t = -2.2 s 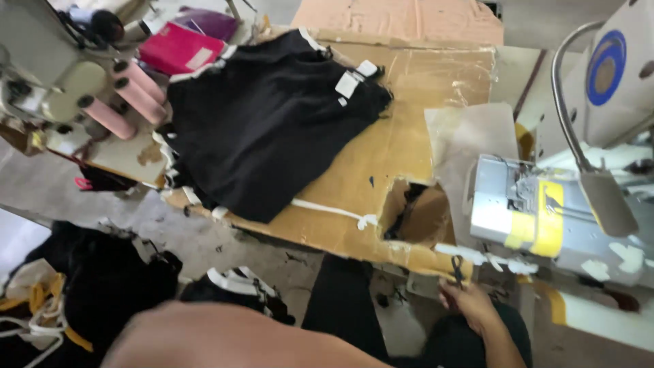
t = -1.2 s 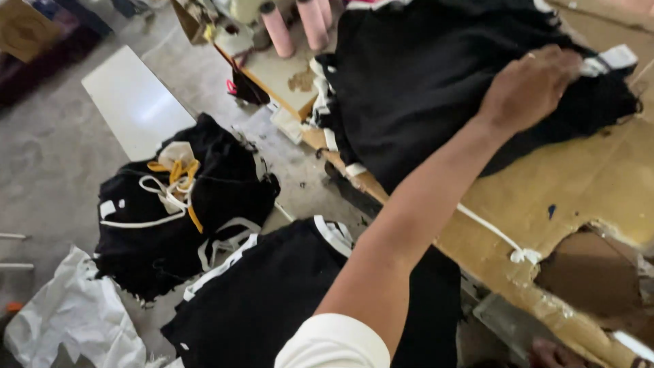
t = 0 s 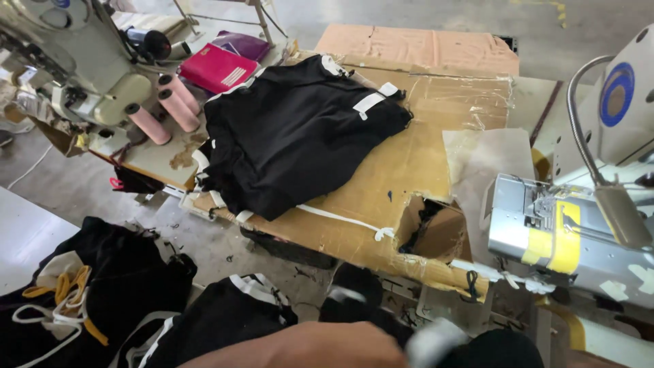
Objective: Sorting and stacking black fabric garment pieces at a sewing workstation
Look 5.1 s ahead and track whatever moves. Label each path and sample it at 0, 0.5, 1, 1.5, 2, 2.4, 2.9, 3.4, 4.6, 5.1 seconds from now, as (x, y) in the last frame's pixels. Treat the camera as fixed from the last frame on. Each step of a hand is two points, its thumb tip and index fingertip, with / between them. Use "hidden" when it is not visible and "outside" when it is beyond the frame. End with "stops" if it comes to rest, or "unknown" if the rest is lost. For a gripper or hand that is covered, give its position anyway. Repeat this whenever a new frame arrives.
black top with white trim: (333, 232) (405, 259) (376, 201) (384, 203) (389, 204) (387, 207) (405, 203) (398, 207) (421, 226) (409, 225)

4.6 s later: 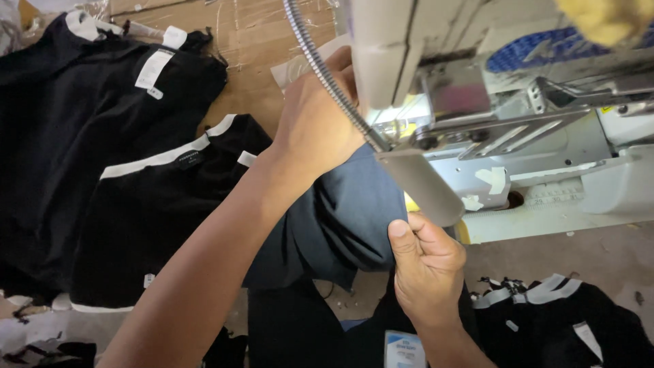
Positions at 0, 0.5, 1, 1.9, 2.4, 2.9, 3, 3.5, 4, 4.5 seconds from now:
black top with white trim: (261, 225) (245, 230) (262, 229) (271, 221) (263, 235) (262, 234) (266, 225) (276, 220) (276, 220) (288, 213)
left hand: (369, 97)/(364, 94) (381, 79)/(370, 81) (352, 75)/(357, 78) (239, 206)/(216, 227) (223, 325)/(227, 321) (296, 350)/(266, 314) (290, 315)/(312, 289) (329, 332)/(332, 296) (341, 364)/(330, 301) (316, 141)/(307, 162)
right hand: (397, 223)/(389, 236) (387, 232)/(379, 221) (383, 225)/(378, 226) (363, 289)/(362, 285) (396, 290)/(387, 288) (375, 275)/(364, 268) (395, 244)/(376, 219) (370, 236)/(365, 232) (373, 224)/(373, 218) (372, 225)/(376, 214)

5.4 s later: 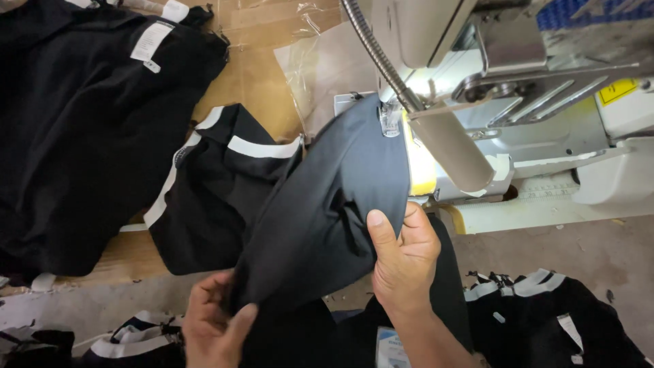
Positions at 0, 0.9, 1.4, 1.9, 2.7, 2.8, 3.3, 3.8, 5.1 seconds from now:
black top with white trim: (291, 210) (311, 182) (286, 180) (295, 227) (313, 212) (308, 207) (310, 178) (317, 168) (300, 191)
left hand: (250, 300)/(230, 274) (281, 95)/(283, 96) (171, 211)/(143, 153) (188, 313)/(214, 297) (308, 312)/(301, 288) (302, 311)/(283, 290) (327, 227)/(309, 197) (363, 198)/(348, 170) (370, 116)/(375, 116)
right hand: (375, 215)/(380, 206) (381, 213)/(383, 203) (379, 211)/(381, 206) (377, 209)/(380, 206) (380, 207)/(387, 204) (377, 207)/(396, 227) (387, 213)/(379, 216) (388, 213)/(381, 206) (391, 220)/(389, 215)

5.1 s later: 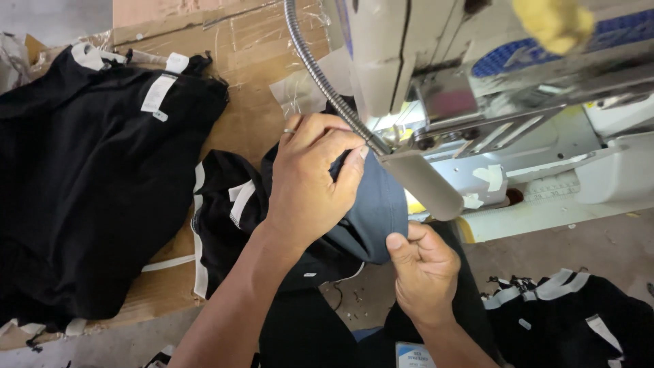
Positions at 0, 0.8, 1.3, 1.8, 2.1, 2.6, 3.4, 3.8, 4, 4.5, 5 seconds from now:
black top with white trim: (301, 220) (309, 238) (293, 245) (310, 276) (302, 277) (279, 261) (199, 325) outside outside (322, 279) (313, 287)
metal thread snips: hidden (571, 94) (571, 94) (571, 94) hidden hidden (510, 150) (543, 113) stops
left hand: (357, 146)/(361, 146) (354, 147)/(352, 145) (204, 133)/(209, 155) (319, 298)/(293, 257) (293, 254)/(270, 247) (306, 278)/(295, 259) outside outside unknown
right hand: (393, 239)/(391, 233) (386, 261)/(382, 257) (396, 265)/(391, 259) (519, 157)/(547, 137) (523, 109)/(520, 121) (355, 222)/(375, 205) (483, 169)/(507, 151) unknown

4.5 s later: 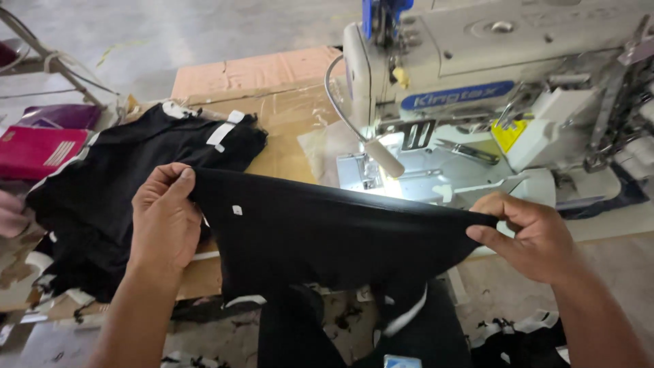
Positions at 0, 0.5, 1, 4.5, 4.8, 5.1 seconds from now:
black top with white trim: (327, 240) (325, 218) (356, 323) hidden hidden hidden
black top with white trim: (118, 184) (118, 184) (118, 184) (268, 308) (260, 229) (256, 225)
left hand: (192, 172)/(184, 173) (128, 135)/(117, 140) outside/(237, 350) (199, 348)/(201, 323) (164, 154)/(174, 128) (328, 213)/(320, 208)
right hand: (473, 231)/(476, 222) (564, 180)/(566, 174) (460, 283)/(448, 267) unknown

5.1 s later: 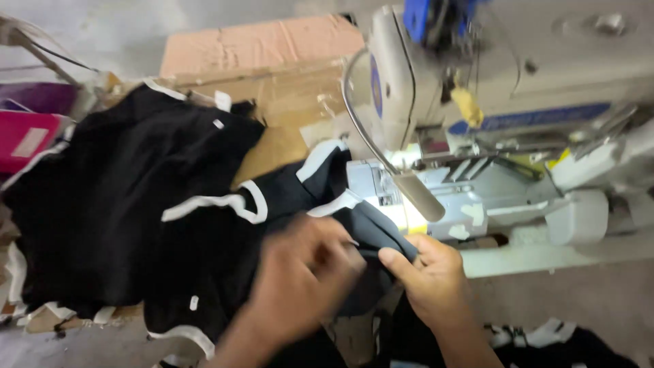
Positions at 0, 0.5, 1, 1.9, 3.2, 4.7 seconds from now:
black top with white trim: (261, 250) (275, 252) (296, 257) (281, 257) (289, 249) (305, 253)
left hand: (348, 246)/(339, 240) (377, 270)/(376, 274) (318, 241)/(326, 240) (343, 245)/(349, 236) (375, 156)/(378, 152) (288, 334)/(288, 332)
right hand: (387, 253)/(393, 256) (387, 264)/(384, 269) (418, 253)/(412, 245) (399, 278)/(392, 268) (412, 249)/(400, 258) (386, 326)/(393, 333)

